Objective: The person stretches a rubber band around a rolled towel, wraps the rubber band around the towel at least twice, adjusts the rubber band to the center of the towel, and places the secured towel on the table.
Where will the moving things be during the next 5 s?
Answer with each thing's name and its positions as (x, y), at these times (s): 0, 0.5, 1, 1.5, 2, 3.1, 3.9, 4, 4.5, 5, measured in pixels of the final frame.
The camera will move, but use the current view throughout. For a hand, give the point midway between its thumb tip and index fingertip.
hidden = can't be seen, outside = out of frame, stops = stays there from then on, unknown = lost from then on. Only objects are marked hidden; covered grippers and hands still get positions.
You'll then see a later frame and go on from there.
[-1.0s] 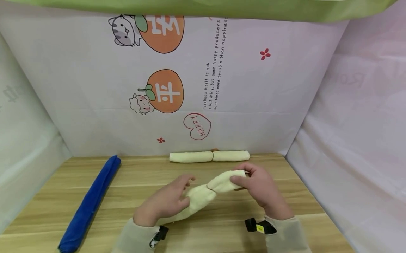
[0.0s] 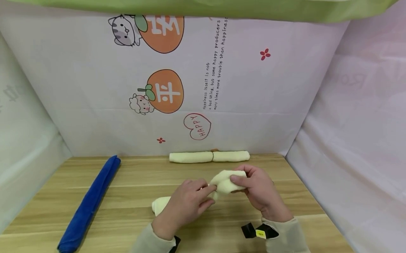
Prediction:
rolled pale yellow towel: (215, 190) (210, 189) (200, 191) (197, 198) (199, 197) (202, 201) (209, 198) (211, 198) (200, 190) (198, 199)
brown rubber band: (213, 192) (209, 195) (201, 190) (203, 193) (202, 194) (209, 194) (207, 204) (206, 206) (203, 191) (201, 197)
left hand: (219, 196) (212, 202) (203, 193) (199, 201) (205, 191) (193, 208) (210, 208) (207, 209) (207, 195) (208, 198)
right hand: (233, 177) (241, 171) (229, 174) (232, 177) (228, 179) (236, 175) (232, 178) (233, 177) (236, 175) (233, 178)

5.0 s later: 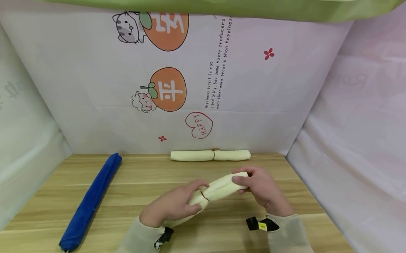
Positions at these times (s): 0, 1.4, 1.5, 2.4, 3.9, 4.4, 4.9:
rolled pale yellow towel: (200, 198) (209, 200) (207, 198) (200, 195) (198, 194) (202, 200) (208, 200)
brown rubber band: (204, 195) (204, 203) (202, 206) (201, 194) (198, 194) (204, 199) (204, 207)
left hand: (210, 197) (203, 215) (204, 211) (209, 192) (205, 191) (211, 203) (204, 210)

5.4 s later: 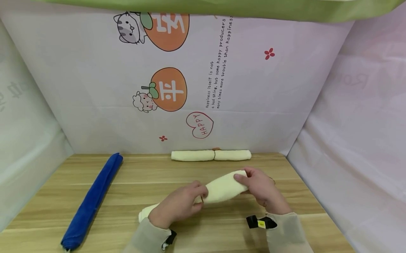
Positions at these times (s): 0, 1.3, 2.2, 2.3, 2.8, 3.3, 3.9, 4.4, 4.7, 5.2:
rolled pale yellow towel: (206, 196) (203, 197) (204, 200) (202, 198) (203, 195) (205, 197) (202, 192) (200, 191) (208, 190) (212, 192)
brown rubber band: (202, 200) (205, 197) (202, 203) (202, 197) (203, 194) (207, 197) (203, 192) (201, 191) (210, 189) (216, 192)
left hand: (208, 203) (190, 202) (199, 206) (199, 203) (212, 191) (210, 202) (209, 193) (204, 190) (199, 197) (177, 193)
right hand: (237, 176) (241, 175) (241, 171) (243, 169) (242, 166) (246, 167) (246, 169) (241, 172) (247, 169) (253, 183)

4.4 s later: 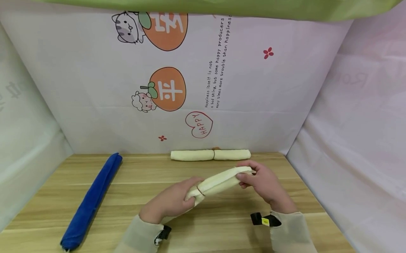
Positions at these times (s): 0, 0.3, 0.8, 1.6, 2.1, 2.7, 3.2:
rolled pale yellow towel: (199, 190) (207, 190) (211, 192) (213, 190) (215, 172) (212, 164) (213, 163)
brown rubber band: (200, 190) (209, 189) (215, 191) (216, 190) (220, 172) (217, 164) (216, 163)
left hand: (204, 190) (199, 196) (177, 193) (185, 190) (192, 172) (189, 165) (189, 163)
right hand: (240, 172) (247, 169) (253, 182) (240, 190) (242, 172) (238, 167) (237, 166)

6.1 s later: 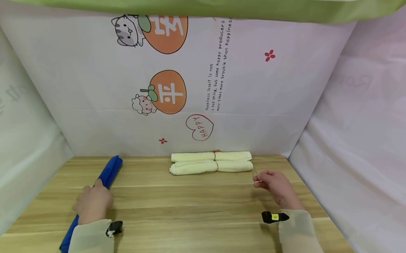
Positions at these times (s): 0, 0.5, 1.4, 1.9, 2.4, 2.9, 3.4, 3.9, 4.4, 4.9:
rolled blue towel: (93, 200) (99, 199) (109, 201) (121, 205) (120, 208) (131, 208) (142, 205) (157, 207) (161, 206) (161, 207)
brown rubber band: (256, 177) (255, 175) (251, 175) (249, 175) (243, 178) (235, 181) (227, 182) (202, 190) (197, 193) (195, 195)
left hand: (105, 187) (113, 186) (134, 184) (149, 195) (161, 194) (171, 195) (181, 192) (193, 194) (195, 195) (199, 196)
right hand: (261, 176) (264, 172) (252, 173) (249, 173) (240, 176) (233, 177) (223, 180) (202, 186) (198, 191) (196, 191)

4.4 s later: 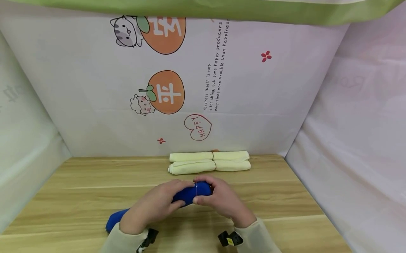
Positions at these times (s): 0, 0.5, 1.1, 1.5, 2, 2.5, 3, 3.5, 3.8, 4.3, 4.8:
rolled blue towel: (160, 205) (160, 205) (158, 204) (153, 197) (154, 196) (157, 196) (160, 193) (166, 193) (168, 195) (169, 196) (166, 194)
brown rubber band: (196, 192) (193, 194) (190, 191) (183, 184) (182, 187) (177, 179) (187, 182) (200, 190) (196, 191) (193, 191) (190, 192)
left hand: (194, 194) (198, 195) (192, 190) (174, 176) (179, 176) (181, 177) (180, 178) (191, 196) (196, 198) (198, 198) (192, 191)
right hand: (196, 190) (194, 190) (193, 188) (197, 202) (178, 228) (175, 211) (199, 175) (198, 186) (194, 195) (199, 198) (198, 190)

